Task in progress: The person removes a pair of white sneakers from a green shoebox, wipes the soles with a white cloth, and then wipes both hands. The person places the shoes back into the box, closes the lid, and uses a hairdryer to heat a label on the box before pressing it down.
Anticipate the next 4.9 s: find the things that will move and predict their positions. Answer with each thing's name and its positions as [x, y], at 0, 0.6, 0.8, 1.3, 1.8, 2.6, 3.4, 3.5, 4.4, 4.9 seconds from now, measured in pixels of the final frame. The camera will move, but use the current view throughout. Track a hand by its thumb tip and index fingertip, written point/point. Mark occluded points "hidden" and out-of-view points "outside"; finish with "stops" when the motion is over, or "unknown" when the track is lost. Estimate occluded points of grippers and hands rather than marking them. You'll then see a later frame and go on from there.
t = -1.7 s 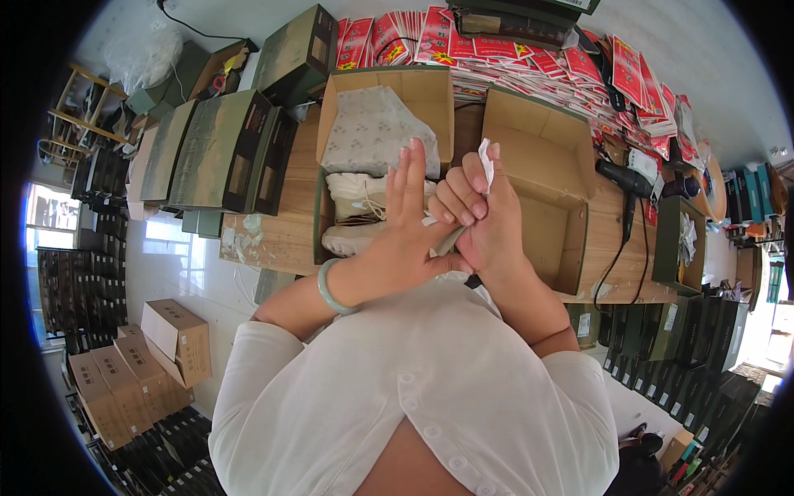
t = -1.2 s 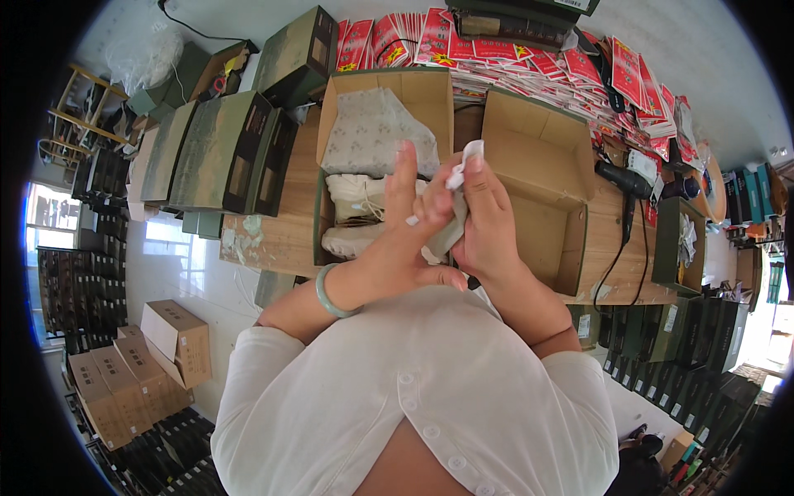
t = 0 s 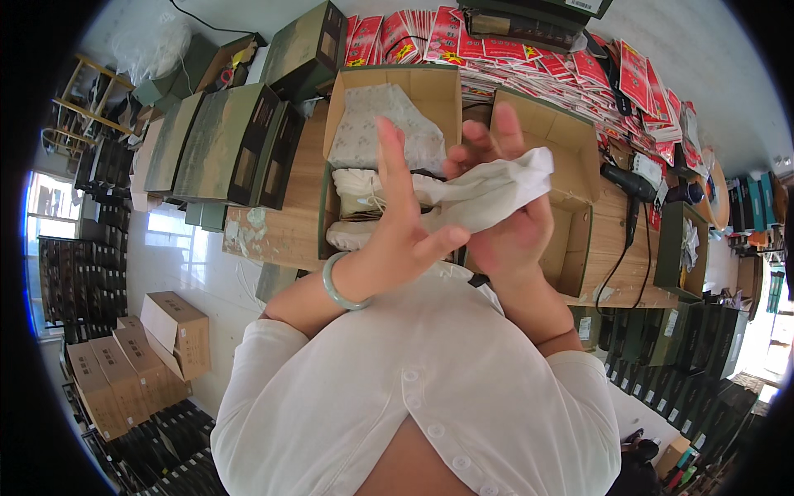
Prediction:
stained white wet wipe: [491, 191] [484, 181] [474, 160] [526, 148] [501, 184] [538, 190] [526, 190] [521, 191] [411, 182] [428, 191]
left hand: [467, 241]/[391, 123] [472, 199]/[417, 119] [467, 191]/[426, 116] [444, 183]/[400, 139] [340, 166]/[385, 96] [295, 160]/[409, 110] [382, 201]/[446, 140] [404, 196]/[435, 142] [347, 171]/[391, 150] [369, 172]/[425, 166]
right hand: [545, 163]/[501, 107] [517, 157]/[466, 126] [491, 133]/[465, 147] [556, 121]/[532, 117] [537, 145]/[497, 103] [581, 153]/[547, 106] [573, 155]/[527, 106] [565, 155]/[518, 107] [456, 176]/[442, 156] [465, 169]/[451, 153]

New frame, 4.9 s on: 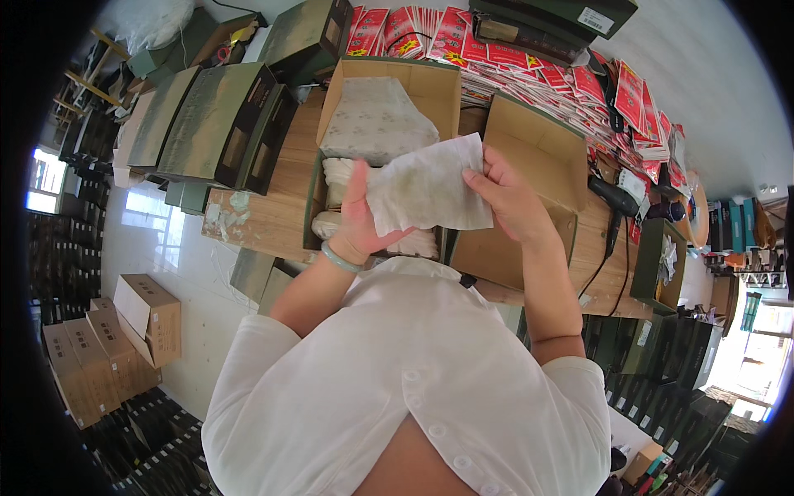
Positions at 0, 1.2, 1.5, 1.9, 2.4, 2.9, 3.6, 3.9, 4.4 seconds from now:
stained white wet wipe: [428, 186] [453, 170] [473, 208] [334, 97] [457, 169] [390, 193] [462, 177] [454, 188] [374, 163]
left hand: [370, 161]/[426, 161] [471, 213]/[491, 194] [454, 241]/[483, 225] [336, 125]/[360, 87] [472, 213]/[493, 204] [317, 169]/[366, 140] [479, 222]/[507, 190] [473, 235]/[501, 206] [314, 150]/[365, 120]
right hand: [468, 167]/[453, 150] [451, 131]/[427, 124] [478, 103]/[458, 107] [469, 109]/[431, 102] [467, 125]/[439, 117] [557, 108]/[493, 82] [536, 126]/[459, 91] [509, 122]/[447, 101] [547, 127]/[479, 80]

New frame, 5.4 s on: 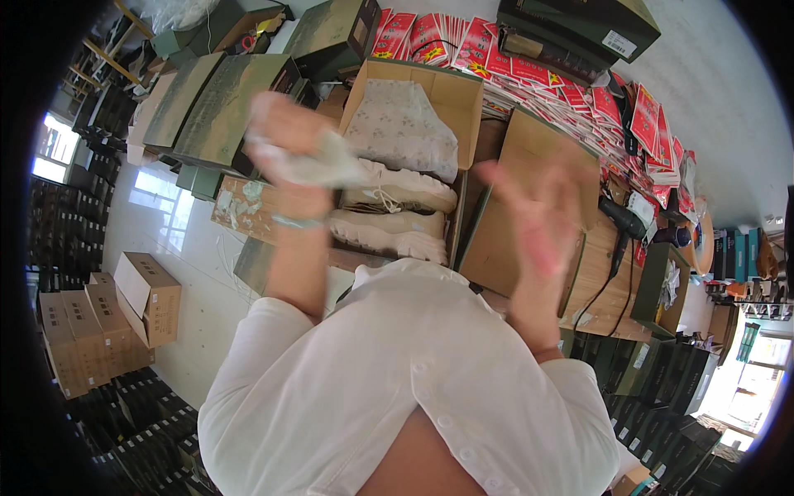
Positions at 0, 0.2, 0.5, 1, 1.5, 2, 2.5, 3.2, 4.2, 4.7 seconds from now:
stained white wet wipe: [313, 161] [325, 126] [414, 148] [411, 181] [397, 148] [429, 161] [417, 216] [429, 178] [458, 213] [425, 197]
left hand: [265, 95]/[275, 141] [284, 80]/[306, 95] [361, 114]/[423, 103] [406, 133]/[386, 182] [362, 107]/[402, 103] [379, 134]/[424, 141] [411, 134]/[393, 193] [420, 146]/[417, 158] [459, 205]/[462, 215] [388, 124]/[387, 177]
right hand: [558, 167]/[557, 134] [610, 173]/[611, 126] [578, 157]/[582, 115] [516, 158]/[528, 135] [596, 180]/[587, 136] [528, 160]/[547, 176] [565, 216]/[493, 148] [408, 290]/[391, 198] [561, 194]/[486, 146] [467, 288]/[496, 165]

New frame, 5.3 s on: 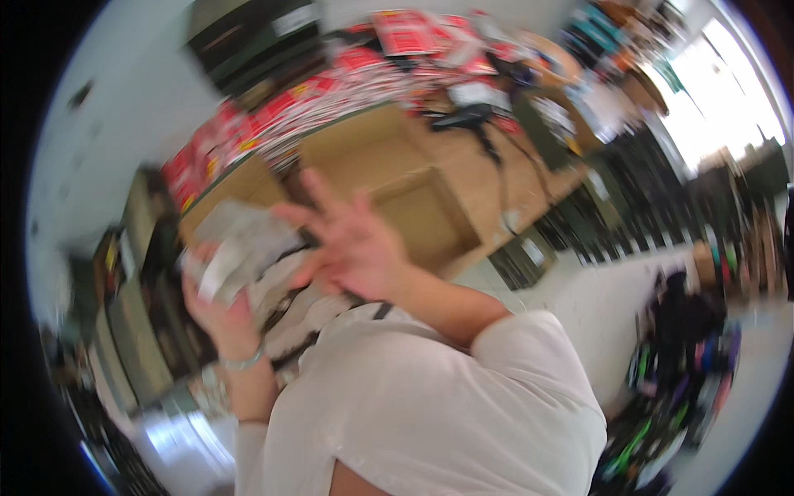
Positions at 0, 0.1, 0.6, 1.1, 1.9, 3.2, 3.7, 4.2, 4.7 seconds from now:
stained white wet wipe: [226, 269] [242, 252] [244, 253] [254, 293] [313, 250] [224, 315] [239, 305] [197, 281] [237, 270]
left hand: [194, 259]/[207, 247] [202, 253]/[216, 220] [204, 257]/[211, 211] [236, 295]/[241, 267] [294, 222]/[300, 242] [183, 313]/[211, 304] [188, 274]/[221, 314] [162, 282]/[182, 262] [184, 289]/[210, 231]
right hand: [365, 188]/[307, 178] [375, 180]/[310, 172] [312, 180]/[258, 188] [277, 253]/[233, 258] [312, 303]/[335, 230] [318, 221]/[251, 241] [287, 270]/[251, 262] [303, 236]/[262, 217] [278, 265]/[253, 218]

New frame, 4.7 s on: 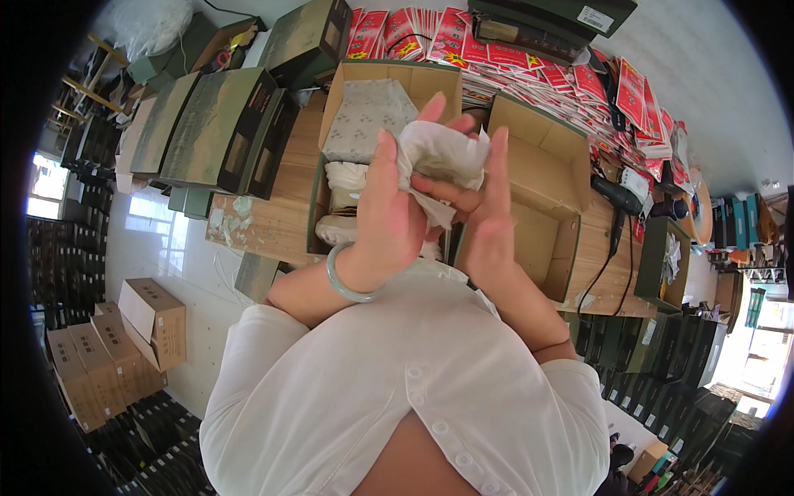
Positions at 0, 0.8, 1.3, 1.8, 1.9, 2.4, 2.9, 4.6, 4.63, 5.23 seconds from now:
stained white wet wipe: [440, 161] [447, 163] [452, 165] [428, 186] [431, 185] [441, 182] [375, 135] [428, 172] [427, 170] [437, 143]
left hand: [373, 126]/[436, 103] [379, 132]/[433, 88] [401, 109]/[439, 86] [426, 124]/[431, 156] [430, 128]/[430, 152] [441, 138]/[432, 150] [346, 96]/[353, 98] [396, 100]/[425, 149] [403, 102]/[421, 156] [388, 90]/[446, 114]
right hand: [513, 202]/[486, 134] [474, 275]/[502, 168] [544, 180]/[443, 140] [408, 245]/[406, 215] [399, 241]/[420, 198] [417, 241]/[455, 219] [449, 260]/[450, 179] [481, 169]/[411, 204] [470, 176]/[404, 221] [440, 150]/[517, 118]

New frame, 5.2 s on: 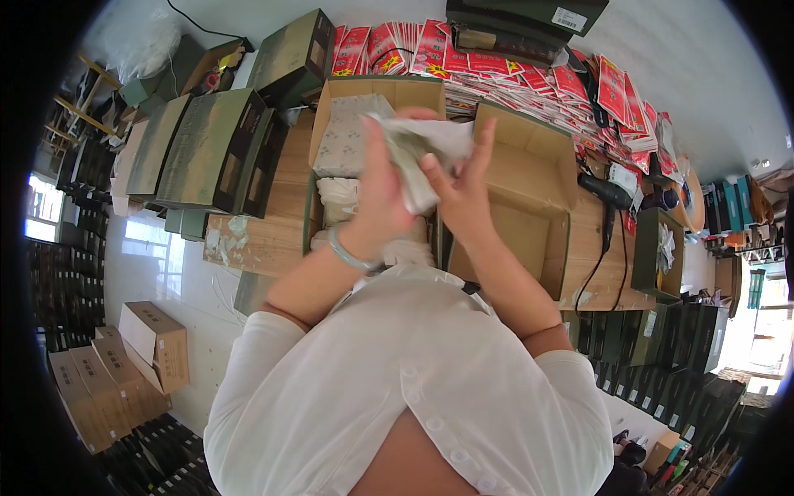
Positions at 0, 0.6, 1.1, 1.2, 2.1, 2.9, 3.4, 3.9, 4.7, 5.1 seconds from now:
stained white wet wipe: [418, 154] [389, 170] [430, 212] [417, 205] [369, 234] [352, 282] [474, 336] [396, 385] [269, 456] [279, 465]
left hand: [369, 107]/[425, 125] [355, 126]/[373, 142] [397, 169]/[436, 199] [396, 153]/[421, 200] [363, 162]/[370, 202] [298, 242]/[364, 222] [464, 315]/[483, 307] [348, 399]/[351, 351] [233, 459]/[225, 423] [251, 467]/[235, 432]
right hand: [422, 160]/[495, 123] [420, 217]/[458, 130] [398, 185]/[484, 114] [394, 191]/[478, 116] [369, 215]/[374, 149] [388, 291]/[473, 173] [467, 314]/[561, 264] [611, 298]/[540, 300] outside/[312, 411] [265, 458]/[256, 438]

